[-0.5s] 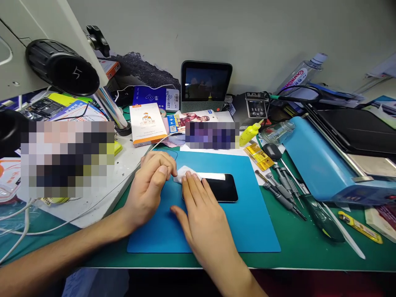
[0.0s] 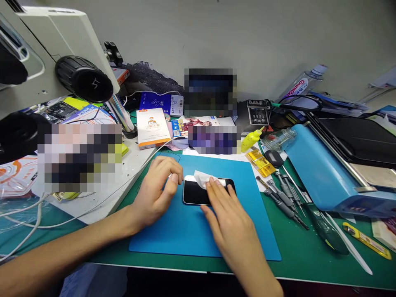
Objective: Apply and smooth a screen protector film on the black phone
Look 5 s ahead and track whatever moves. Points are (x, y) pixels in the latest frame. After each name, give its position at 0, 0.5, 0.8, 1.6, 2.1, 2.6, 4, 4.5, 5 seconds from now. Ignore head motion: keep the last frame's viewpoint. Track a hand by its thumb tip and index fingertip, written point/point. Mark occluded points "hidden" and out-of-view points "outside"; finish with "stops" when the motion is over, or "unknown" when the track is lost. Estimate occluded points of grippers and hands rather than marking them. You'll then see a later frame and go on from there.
white cleaning wipe: (207, 180) (238, 179) (239, 184) (187, 198) (201, 194) (198, 197) (264, 185) (264, 194) (264, 194)
clear glass screen protector: (171, 163) (163, 177) (164, 177) (164, 179) (162, 180) (161, 180) hidden hidden (218, 223)
left hand: (175, 174)/(180, 184) (164, 200)/(150, 182) (167, 195)/(154, 177) (162, 195)/(149, 175) stops
right hand: (205, 210)/(207, 186) (245, 204)/(247, 180) (248, 197)/(244, 180) (199, 212)/(188, 200) (196, 206)/(195, 200) (200, 214)/(188, 194) (266, 201)/(257, 184) unknown

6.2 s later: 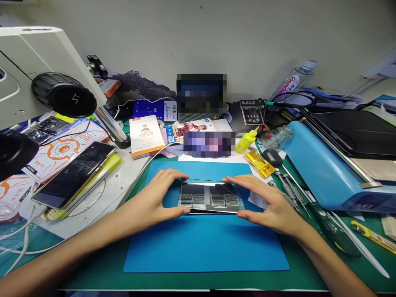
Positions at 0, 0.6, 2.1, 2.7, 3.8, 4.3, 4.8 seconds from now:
clear glass screen protector: (212, 196) (192, 212) (210, 196) stops
left hand: (188, 208)/(189, 178) (184, 237)/(203, 172) (190, 222)/(187, 173) (190, 213)/(186, 181) (189, 213)/(186, 182) stops
right hand: (236, 210)/(228, 178) (202, 263)/(219, 200) (230, 209)/(227, 176) (228, 209)/(223, 177) (233, 208)/(226, 176) stops

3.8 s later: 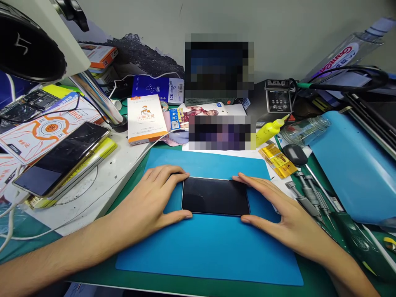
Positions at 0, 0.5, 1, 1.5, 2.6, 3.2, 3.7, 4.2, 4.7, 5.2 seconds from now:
left hand: (191, 213)/(189, 177) (191, 214)/(187, 178) (190, 212)/(187, 180) (190, 210)/(189, 178) (190, 211)/(189, 178) (190, 210)/(190, 178) (190, 209)/(187, 179) (195, 212)/(190, 179) (193, 211)/(190, 178) (172, 198)/(189, 177)
right hand: (243, 211)/(239, 174) (242, 209)/(237, 174) (242, 210)/(238, 173) (242, 212)/(238, 173) (242, 213)/(236, 176) (242, 210)/(237, 172) (241, 211)/(235, 172) (244, 218)/(239, 173) (218, 253)/(208, 225) (192, 237)/(180, 210)

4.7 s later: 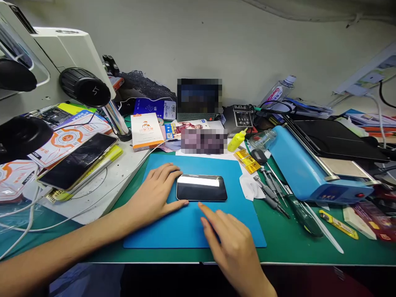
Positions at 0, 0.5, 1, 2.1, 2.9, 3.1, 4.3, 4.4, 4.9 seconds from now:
left hand: (186, 199)/(182, 174) (169, 189)/(182, 173) (170, 186)/(182, 174) (170, 186)/(183, 173) (180, 190)/(183, 174) stops
right hand: (204, 221)/(197, 202) (186, 215)/(176, 196) (188, 211)/(177, 194) (192, 210)/(181, 191) (192, 210)/(184, 193) (209, 209)/(201, 193) (225, 207)/(215, 194) (221, 208)/(214, 194) (198, 209)/(190, 193)

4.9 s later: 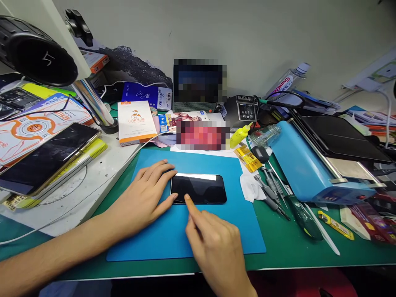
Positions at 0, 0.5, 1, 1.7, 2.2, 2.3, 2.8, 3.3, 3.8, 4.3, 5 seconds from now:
left hand: (175, 193)/(178, 173) (175, 192)/(178, 173) (176, 193)/(178, 174) (176, 192)/(178, 174) (175, 192)/(178, 173) (176, 191)/(177, 173) (181, 203)/(179, 172) stops
right hand: (195, 215)/(186, 196) (212, 208)/(207, 191) (222, 197)/(214, 185) (214, 194)/(205, 181) (229, 192)/(225, 180) (229, 192)/(225, 179) (214, 190)/(217, 174) (189, 197)/(194, 174) (220, 216)/(210, 199) (203, 222)/(195, 200) (198, 220)/(191, 196)

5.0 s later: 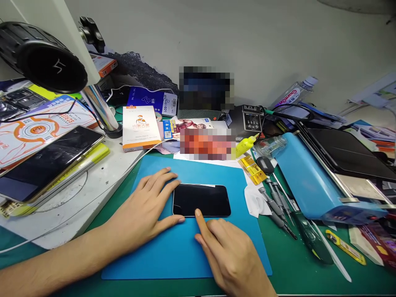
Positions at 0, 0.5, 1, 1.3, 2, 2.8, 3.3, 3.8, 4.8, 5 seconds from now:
white cleaning wipe: (257, 200) (257, 200) (256, 198) (220, 206) (226, 214) (221, 201) (175, 194) (212, 190) (239, 215) (236, 212)
left hand: (183, 215)/(182, 183) (183, 216)/(182, 184) (182, 215)/(182, 183) (183, 216)/(182, 183) (183, 218)/(182, 185) (183, 215)/(181, 183) (164, 183)/(175, 169) (179, 207)/(187, 184) (176, 216)/(188, 202) (175, 218)/(187, 206)
right hand: (200, 236)/(193, 209) (221, 228)/(207, 213) (252, 206)/(254, 196) (230, 222)/(224, 208) (222, 235)/(220, 209) (216, 220)/(220, 192) (162, 220)/(176, 185) (201, 219)/(210, 187) (243, 205)/(239, 187) (225, 210)/(217, 195)

